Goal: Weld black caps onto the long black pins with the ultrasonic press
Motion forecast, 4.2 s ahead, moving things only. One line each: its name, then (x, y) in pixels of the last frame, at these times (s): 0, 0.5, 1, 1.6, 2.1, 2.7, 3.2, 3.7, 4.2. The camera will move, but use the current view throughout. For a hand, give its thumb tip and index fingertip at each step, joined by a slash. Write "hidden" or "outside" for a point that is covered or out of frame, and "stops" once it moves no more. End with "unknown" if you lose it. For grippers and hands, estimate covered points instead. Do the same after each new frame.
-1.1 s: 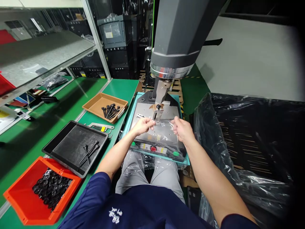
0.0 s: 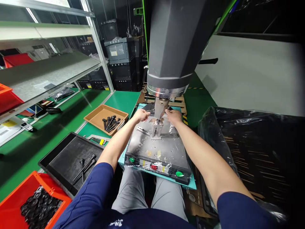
clear plastic film sheet: (155, 143) (157, 140) (157, 143) (157, 143) (157, 143) (157, 143) (156, 144) (156, 151) (158, 178)
left hand: (152, 112)/(148, 116) (149, 109)/(147, 111) (128, 136)/(125, 131) (131, 159)/(123, 147) (128, 163)/(120, 152) (127, 162)/(121, 154) (123, 158)/(118, 152) (120, 163)/(119, 156) (122, 179)/(121, 173)
right hand: (165, 109)/(166, 114) (178, 106)/(179, 110) (182, 169)/(190, 162) (177, 172)/(191, 165) (177, 176)/(191, 167) (182, 169)/(195, 162) (176, 143)/(183, 137) (187, 170)/(192, 170) (189, 205)/(197, 211)

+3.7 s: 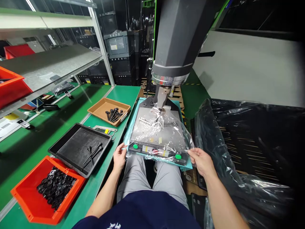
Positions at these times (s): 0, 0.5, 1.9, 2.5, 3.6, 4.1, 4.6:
clear plastic film sheet: (158, 137) (160, 161) (153, 166) stops
long black pin with cap: (158, 116) (158, 116) (158, 115) (158, 115) (154, 146) (150, 146) (146, 146)
left hand: (126, 148)/(124, 144) (128, 162)/(126, 159) (122, 169)/(122, 170) (124, 171)/(124, 170) (157, 148)/(156, 146) (152, 148)/(151, 147) (146, 149)/(148, 148)
right hand: (186, 150)/(190, 151) (188, 179)/(194, 184) (160, 111)/(159, 111) (160, 111)/(158, 110) (157, 137)/(155, 134) (152, 138)/(151, 134) (143, 142)/(145, 135)

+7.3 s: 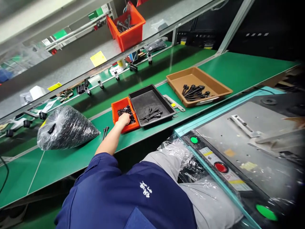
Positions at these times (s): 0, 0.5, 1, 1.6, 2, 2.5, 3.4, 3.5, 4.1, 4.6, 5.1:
clear plastic film sheet: (191, 167) (191, 167) (191, 167) (191, 167) (191, 167) (191, 167) (191, 167) (191, 167) (191, 167) (191, 167) (205, 166)
long black pin: hidden hidden (217, 169) (198, 151) (200, 152) (203, 153) (204, 153) (205, 153) (219, 155) (281, 146) outside
small black cap: hidden hidden (163, 120) (197, 139) (200, 140) (205, 141) (207, 144) (207, 144) (222, 146) (302, 137) outside
left hand: (129, 119)/(130, 118) (129, 121)/(129, 119) (163, 124)/(159, 120) (197, 142)/(195, 136) (200, 138)/(203, 137) (204, 138)/(209, 138) (210, 141)/(212, 139) (211, 141)/(212, 139) (221, 150)/(229, 146) outside outside

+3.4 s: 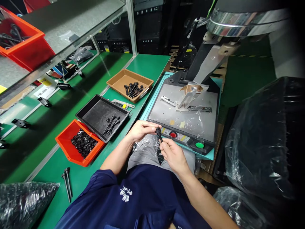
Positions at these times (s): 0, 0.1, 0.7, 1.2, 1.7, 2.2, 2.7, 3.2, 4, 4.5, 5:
clear plastic film sheet: (164, 145) (164, 145) (164, 145) (164, 145) (167, 142) (168, 141) (170, 139) (173, 139) (178, 121) (182, 113) (186, 112)
long black pin: (161, 137) (161, 136) (168, 133) (187, 108) (192, 95) (191, 93) stops
small black cap: (158, 130) (159, 129) (167, 126) (191, 99) (197, 85) stops
left hand: (158, 129)/(158, 126) (158, 129)/(158, 126) (166, 131)/(169, 125) (196, 98)/(191, 98) (199, 86)/(197, 87) (194, 85)/(195, 83) (177, 112)/(177, 110) (181, 116)/(177, 110) (185, 88)/(182, 95) (188, 77)/(184, 85) (172, 76)/(168, 75)
right hand: (162, 142)/(159, 141) (163, 141)/(160, 141) (171, 138)/(168, 137) (190, 112)/(188, 108) (205, 125)/(206, 122) (202, 116)/(205, 113) (197, 113)/(196, 113) (197, 111)/(198, 106) (207, 80)/(205, 85) (204, 72)/(207, 76) (244, 75)/(241, 78)

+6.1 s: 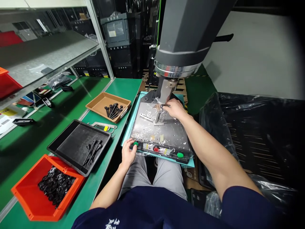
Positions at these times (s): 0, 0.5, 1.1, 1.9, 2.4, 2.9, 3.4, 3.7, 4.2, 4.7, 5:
clear plastic film sheet: (160, 130) (160, 130) (160, 130) (160, 130) (160, 130) (159, 130) (160, 144) (158, 165) (153, 163) stops
left hand: (135, 145)/(135, 142) (135, 144)/(135, 142) (135, 143)/(130, 133) (135, 144)/(128, 134) (133, 142)/(127, 136) (133, 144)/(129, 140) (132, 154)/(129, 146) (131, 163)/(128, 153) (128, 158)/(125, 149) (127, 159)/(126, 152) (127, 158)/(126, 153)
right hand: (163, 107)/(163, 108) (163, 106)/(163, 107) (181, 154)/(192, 147) (185, 156)/(194, 150) (182, 152)/(190, 147) (189, 155)/(190, 155) (193, 175)/(195, 175) (190, 198)/(191, 197) (174, 117)/(172, 114) (163, 106)/(162, 106) (164, 106)/(162, 106)

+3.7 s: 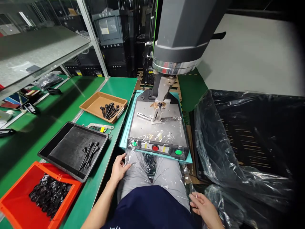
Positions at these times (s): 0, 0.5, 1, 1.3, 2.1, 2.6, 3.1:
long black pin: (157, 111) (157, 111) (157, 110) (157, 110) (162, 140) (156, 147) (151, 146)
small black cap: (160, 104) (160, 104) (159, 105) (159, 105) (165, 132) (159, 133) (154, 133)
left hand: (130, 164)/(126, 154) (126, 160)/(124, 150) (126, 160)/(124, 153) (126, 160)/(125, 154) (165, 143)/(162, 140) (159, 144)/(161, 143) (157, 148)/(157, 144)
right hand: (190, 194)/(191, 194) (172, 115)/(169, 113) (160, 105)/(159, 104) (161, 105)/(159, 105) (167, 132)/(163, 130) (162, 136)/(161, 132) (153, 139)/(156, 130)

